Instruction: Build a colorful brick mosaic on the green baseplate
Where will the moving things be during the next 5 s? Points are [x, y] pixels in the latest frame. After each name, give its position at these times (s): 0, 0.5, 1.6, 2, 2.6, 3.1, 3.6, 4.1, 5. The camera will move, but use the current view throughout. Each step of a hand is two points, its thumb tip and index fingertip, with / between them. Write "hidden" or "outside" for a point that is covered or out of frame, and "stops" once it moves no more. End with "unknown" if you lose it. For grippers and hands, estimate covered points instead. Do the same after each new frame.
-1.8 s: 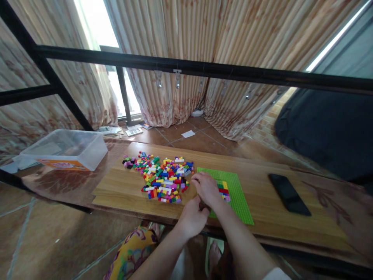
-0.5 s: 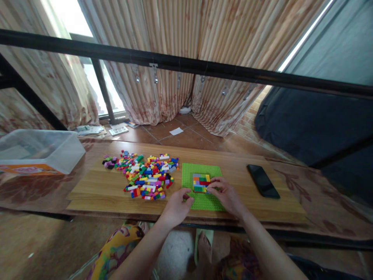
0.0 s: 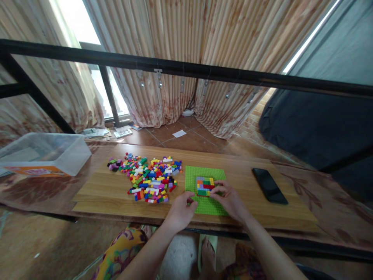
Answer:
left hand: [195, 203]/[196, 196] [194, 204]/[196, 196] [185, 213]/[188, 204] [163, 222]/[170, 211] [165, 226]/[172, 216] [125, 206]/[132, 195] [130, 198]/[135, 192] [134, 194]/[140, 191] [184, 179]/[184, 182]
right hand: [210, 193]/[211, 195] [209, 193]/[212, 194] [193, 186]/[196, 175] [192, 188]/[193, 179] [194, 190]/[196, 180] [193, 188]/[197, 179] [189, 188]/[193, 179] [187, 189]/[189, 181] [187, 172]/[183, 174]

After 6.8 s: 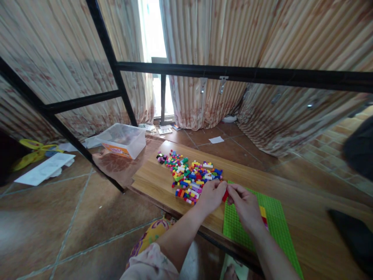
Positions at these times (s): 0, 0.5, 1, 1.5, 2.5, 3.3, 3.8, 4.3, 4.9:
long red brick: [225, 195] [226, 192] [223, 188] [249, 181] [251, 198] stops
left hand: [225, 182]/[223, 194] [224, 182]/[224, 196] [213, 173]/[217, 185] [221, 178]/[222, 187] [223, 194]/[229, 191] [238, 200]/[243, 190] [241, 201]/[248, 197] [245, 195]/[247, 198] [244, 196]/[246, 200]
right hand: [228, 186]/[222, 188] [227, 185]/[223, 188] [231, 183]/[228, 186] [256, 185]/[254, 182] [257, 200]/[252, 198] [254, 201]/[247, 198] [253, 200]/[248, 198] [253, 200]/[248, 198] [255, 199]/[249, 201]

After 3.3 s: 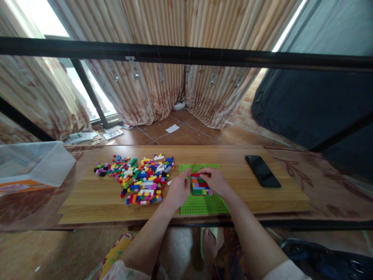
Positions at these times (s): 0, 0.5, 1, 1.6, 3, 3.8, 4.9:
white brick: [170, 183] [170, 183] [170, 183] [170, 183] [171, 184] [197, 162] [209, 168]
left hand: [188, 181]/[192, 170] [190, 180]/[196, 174] [192, 174]/[196, 176] [192, 175]/[196, 178] [138, 164]/[143, 163] [166, 170]/[171, 169] [187, 179]/[189, 177]
right hand: [201, 175]/[196, 175] [200, 175]/[196, 175] [200, 175]/[197, 174] [201, 174]/[199, 176] [173, 184]/[170, 184] [197, 163]/[196, 161] [209, 171]/[206, 166]

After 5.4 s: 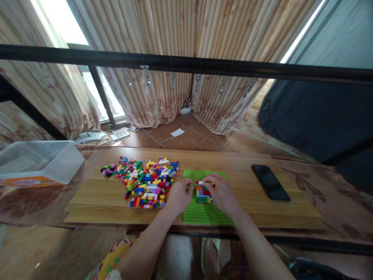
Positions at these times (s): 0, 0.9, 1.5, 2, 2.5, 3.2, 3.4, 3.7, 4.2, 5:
left hand: [191, 186]/[194, 184] [194, 190]/[197, 185] [191, 195]/[197, 183] [191, 193]/[194, 181] [193, 200]/[198, 187] [168, 178]/[173, 175] [157, 173]/[161, 170] [158, 174]/[162, 171] [157, 173]/[162, 170] [165, 174]/[167, 171]
right hand: [204, 182]/[201, 185] [202, 183]/[200, 185] [201, 183]/[200, 186] [206, 178]/[204, 178] [202, 181]/[201, 182] [185, 181]/[183, 181] [180, 187]/[178, 186] [181, 184]/[177, 180] [176, 178]/[171, 174] [182, 177]/[179, 173]

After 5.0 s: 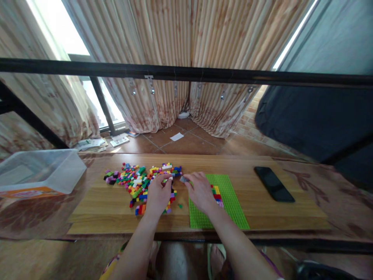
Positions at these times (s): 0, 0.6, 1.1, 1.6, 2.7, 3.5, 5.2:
gray brick: [184, 180] [219, 183] [216, 188] [215, 188] hidden hidden hidden
left hand: [170, 179]/[172, 177] [189, 186]/[192, 184] [190, 187]/[193, 185] [198, 190]/[202, 184] [211, 198]/[216, 190] [197, 191]/[197, 179] [188, 181]/[194, 184]
right hand: [187, 182]/[183, 178] [220, 186]/[217, 181] [218, 195]/[214, 185] [217, 193]/[213, 185] [216, 193]/[213, 185] [215, 186]/[214, 182] unknown

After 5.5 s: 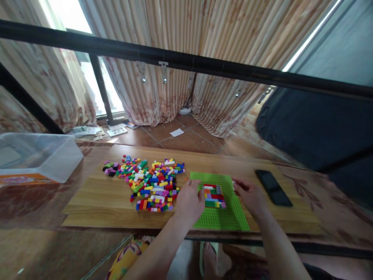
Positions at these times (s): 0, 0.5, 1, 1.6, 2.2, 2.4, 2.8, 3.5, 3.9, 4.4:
small white brick: [234, 184] [221, 185] [221, 190] [220, 190] [221, 191] [220, 191] hidden hidden hidden hidden
left hand: [201, 190]/[202, 183] [205, 192]/[204, 184] [206, 193]/[204, 185] [206, 193]/[204, 185] [206, 194]/[204, 186] [205, 194]/[205, 186] [206, 194]/[205, 186] [188, 187]/[189, 181] [172, 175]/[175, 168] [177, 175]/[179, 172]
right hand: [231, 183]/[228, 179] [221, 186]/[217, 184] [221, 185]/[218, 184] [219, 186]/[219, 187] [222, 186]/[218, 187] [227, 182]/[221, 185] [217, 185]/[214, 186] [208, 178]/[206, 177] [210, 178]/[206, 178] [216, 178]/[212, 178]

